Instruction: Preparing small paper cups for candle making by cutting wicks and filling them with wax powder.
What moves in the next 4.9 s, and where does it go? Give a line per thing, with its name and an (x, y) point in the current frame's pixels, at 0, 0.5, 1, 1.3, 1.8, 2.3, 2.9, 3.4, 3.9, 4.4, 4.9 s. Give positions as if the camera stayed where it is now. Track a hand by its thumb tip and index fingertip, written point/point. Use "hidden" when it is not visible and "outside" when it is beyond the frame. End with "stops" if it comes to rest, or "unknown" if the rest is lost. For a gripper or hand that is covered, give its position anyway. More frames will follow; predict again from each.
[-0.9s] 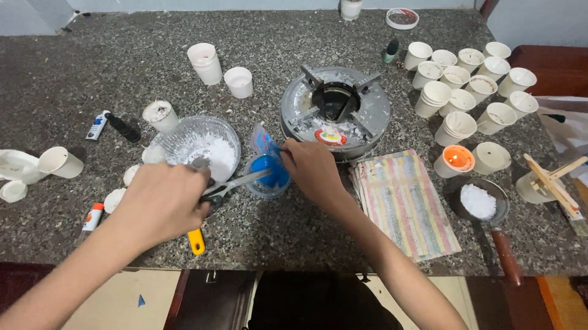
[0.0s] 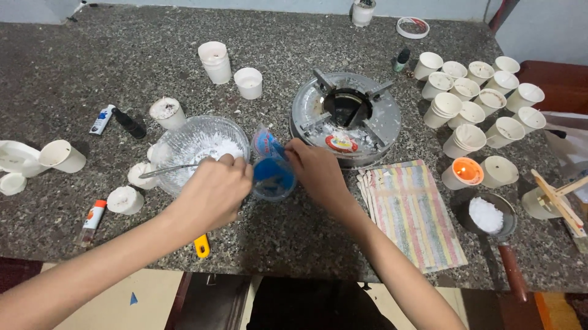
black-handled scissors: (250, 186) (249, 185) (252, 185) (255, 188) (252, 187) (243, 189) (251, 194) (248, 191) (214, 200) (279, 133) (441, 161)
small chunk of blue wax: hidden hidden hidden hidden hidden hidden hidden hidden (276, 180) (336, 95) (493, 149)
left hand: (228, 203)/(232, 181) (234, 194)/(238, 175) (236, 194)/(241, 181) (237, 200)/(243, 188) (233, 194)/(233, 195) (226, 208)/(218, 190) (242, 208)/(223, 197) (250, 204)/(229, 198) (197, 215)/(187, 236) (279, 149)/(236, 152) (428, 178)/(400, 161)
right hand: (289, 153)/(288, 154) (289, 153)/(286, 152) (289, 153)/(288, 152) (289, 153)/(289, 151) (290, 154)/(289, 150) (292, 153)/(290, 149) (292, 154)/(290, 153) (293, 156)/(292, 153) (289, 165)/(287, 161) (392, 137)/(391, 129) (424, 277)/(420, 279)

